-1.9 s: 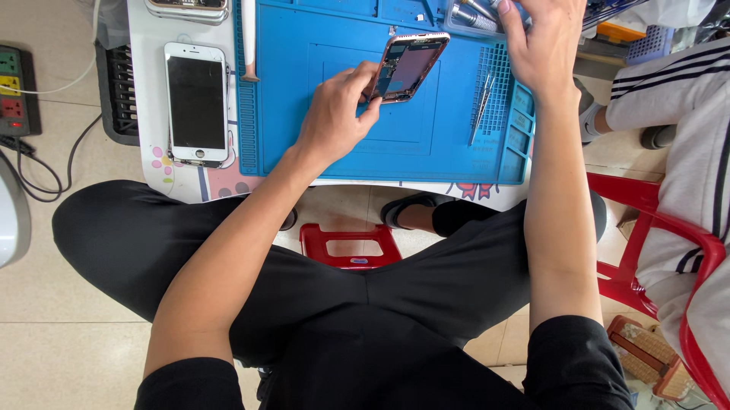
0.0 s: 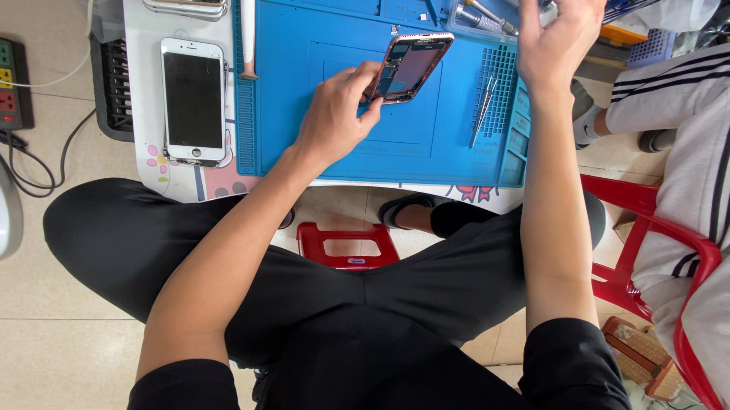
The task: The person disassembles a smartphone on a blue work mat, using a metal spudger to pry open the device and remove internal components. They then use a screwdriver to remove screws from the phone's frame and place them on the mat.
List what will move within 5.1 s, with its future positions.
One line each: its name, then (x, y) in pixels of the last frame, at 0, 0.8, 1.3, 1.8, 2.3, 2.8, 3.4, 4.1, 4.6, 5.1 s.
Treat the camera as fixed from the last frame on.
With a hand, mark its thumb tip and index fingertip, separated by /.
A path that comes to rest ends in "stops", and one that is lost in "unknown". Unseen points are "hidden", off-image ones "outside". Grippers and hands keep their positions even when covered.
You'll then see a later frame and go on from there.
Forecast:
opened rose-gold phone housing: (411, 67) (410, 67) (408, 67) (384, 52) stops
curved metal tweezers: (484, 110) (474, 116) (454, 111) (439, 119) (431, 121) (437, 116) (436, 117) (446, 114) (465, 34) (454, 34)
left hand: (380, 99)/(385, 74) (382, 100)/(387, 74) (381, 99)/(386, 73) (361, 84)/(361, 53) (359, 85)/(363, 57) stops
right hand: outside (476, 113)/(461, 103) (443, 111)/(438, 111) (431, 113)/(426, 117) (419, 115)/(417, 118) (425, 109)/(423, 114) (425, 109)/(422, 114) (435, 103)/(431, 107) (453, 31)/(446, 32) (440, 29)/(434, 33)

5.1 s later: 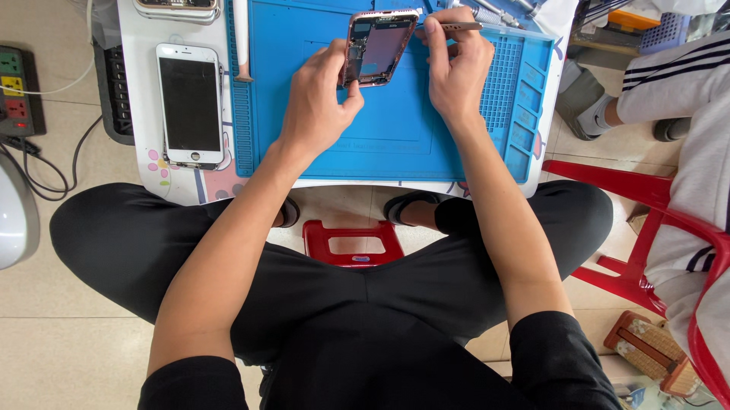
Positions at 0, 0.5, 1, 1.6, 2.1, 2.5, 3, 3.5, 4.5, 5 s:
opened rose-gold phone housing: (380, 48) (380, 48) (380, 48) (381, 47) (376, 43) (376, 42) (376, 45) (374, 46) (371, 27) (335, 25)
curved metal tweezers: (448, 27) (449, 27) (447, 27) (456, 28) (414, 85) (407, 81) (405, 84) (408, 82) (559, 65) (557, 63)
left hand: (353, 83)/(355, 58) (352, 83)/(355, 58) (353, 82)/(355, 57) (352, 82)/(355, 56) (358, 81)/(357, 47) (355, 80)/(356, 50) (355, 81)/(355, 52) (354, 80)/(354, 54) (317, 54)/(318, 6) (292, 21)/outside
right hand: (433, 22)/(428, 26) (433, 23)/(428, 27) (432, 21)/(425, 28) (441, 22)/(435, 24) (398, 81)/(393, 86) (390, 77)/(384, 85) (388, 81)/(386, 84) (390, 79)/(384, 97) (556, 54)/(542, 57) (550, 51)/(537, 54)

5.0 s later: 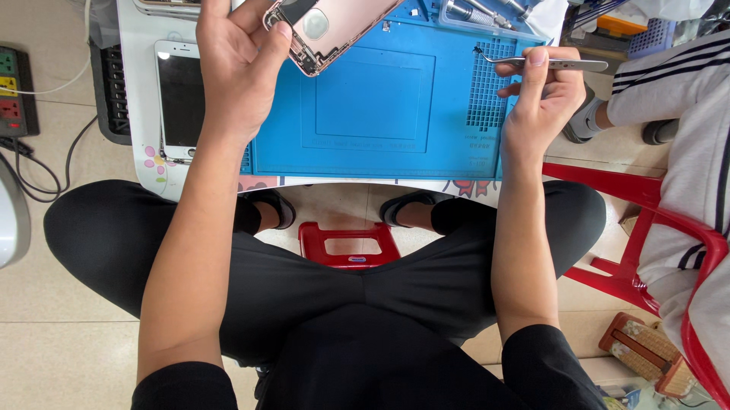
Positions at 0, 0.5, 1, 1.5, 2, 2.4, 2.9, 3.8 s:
opened rose-gold phone housing: (331, 25) (331, 49) (359, 121) (366, 123) stops
curved metal tweezers: (545, 64) (538, 64) (476, 73) (444, 74) (439, 86) (442, 83) (444, 90) (446, 101)
tiny metal phone bracket: (478, 50) (472, 51) (421, 88) (402, 99) (401, 97) (406, 90) (397, 104) (390, 102)
left hand: (288, 21)/outside (280, 16)/outside (368, 75)/(366, 62) (378, 100)/(377, 73) (380, 102)/(377, 72) (378, 102)/(376, 75) (383, 108)/(387, 79) (372, 91)/(366, 112)
right hand: (539, 53)/(527, 56) (532, 54)/(522, 55) (466, 67)/(460, 75) (431, 69)/(429, 80) (426, 82)/(424, 90) (428, 79)/(425, 88) (425, 86)/(421, 94) (439, 91)/(426, 94)

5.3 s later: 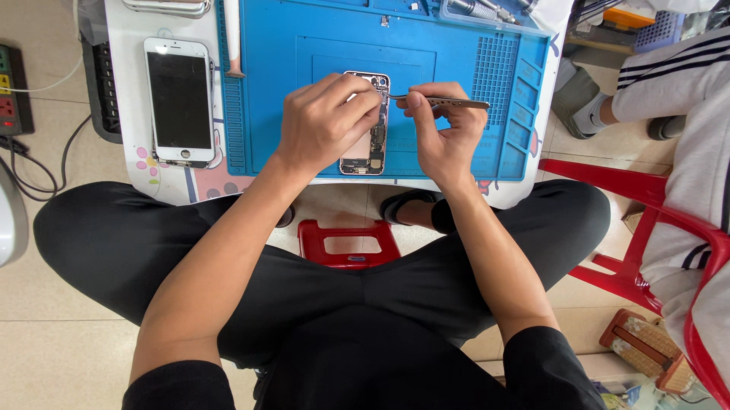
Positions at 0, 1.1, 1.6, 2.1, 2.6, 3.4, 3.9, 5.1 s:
curved metal tweezers: (439, 101) (444, 24) (440, 28) (441, 27) (446, 27) (490, 84) (484, 79) (484, 79)
tiny metal phone bracket: (384, 97) (399, 23) stops
left hand: (376, 90)/(374, 100) (372, 94)/(367, 85) (372, 94)/(367, 86) (372, 94)/(367, 88) (373, 93)/(366, 88) (361, 78)/(356, 81) (375, 86)/(365, 78) (376, 101)/(365, 73)
right hand: (413, 91)/(410, 93) (427, 19)/(421, 28) (420, 23)/(415, 33) (421, 23)/(415, 35) (426, 23)/(421, 29) (480, 100)/(483, 71) (507, 29)/(504, 22) outside

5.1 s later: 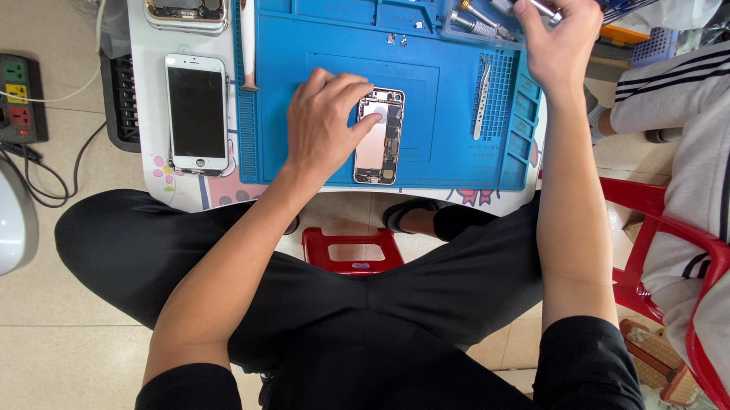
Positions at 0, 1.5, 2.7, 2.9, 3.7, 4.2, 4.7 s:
silver precision screwdriver: (541, 9) (431, 75) (419, 73) (419, 74) (406, 81) stops
left hand: (380, 114)/(370, 88) (383, 111)/(379, 103) (382, 111)/(378, 91) (381, 110)/(379, 91) (378, 110)/(377, 93) (378, 109)/(380, 100) (380, 111)/(377, 92)
right hand: outside (419, 78)/(418, 78) (399, 77)/(421, 50) (405, 77)/(424, 56) (411, 61)/(406, 58) (408, 73)/(401, 64) (419, 73)/(404, 55)

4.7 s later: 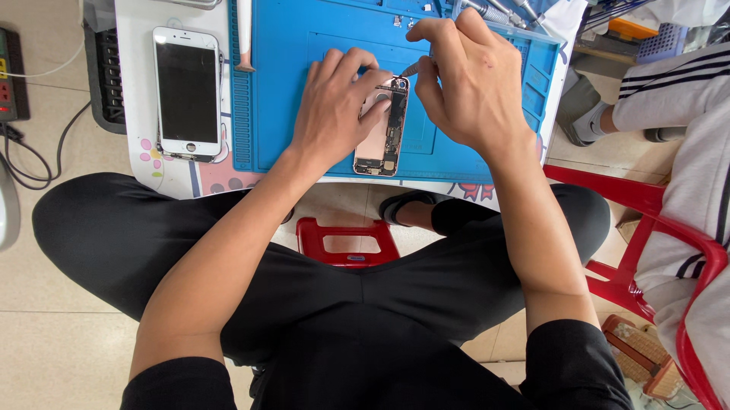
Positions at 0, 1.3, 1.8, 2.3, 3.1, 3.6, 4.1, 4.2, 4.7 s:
silver precision screwdriver: (420, 67) (440, 68) (437, 66) (435, 66) (424, 66) (451, 57) (468, 44) (513, 11) outside
left hand: (387, 98)/(385, 78) (389, 97)/(388, 88) (389, 96)/(388, 88) (388, 95)/(387, 90) (387, 96)/(386, 90) (393, 87)/(390, 76) (391, 80)/(387, 78) (390, 78)/(389, 81) (385, 87)/(393, 83)
right hand: (433, 58)/(418, 36) (453, 54)/(451, 44) (451, 53)/(448, 44) (448, 60)/(440, 43) (434, 49)/(426, 39) (473, 35)/(468, 25) (497, 17)/(492, 13) outside/(529, 1) outside

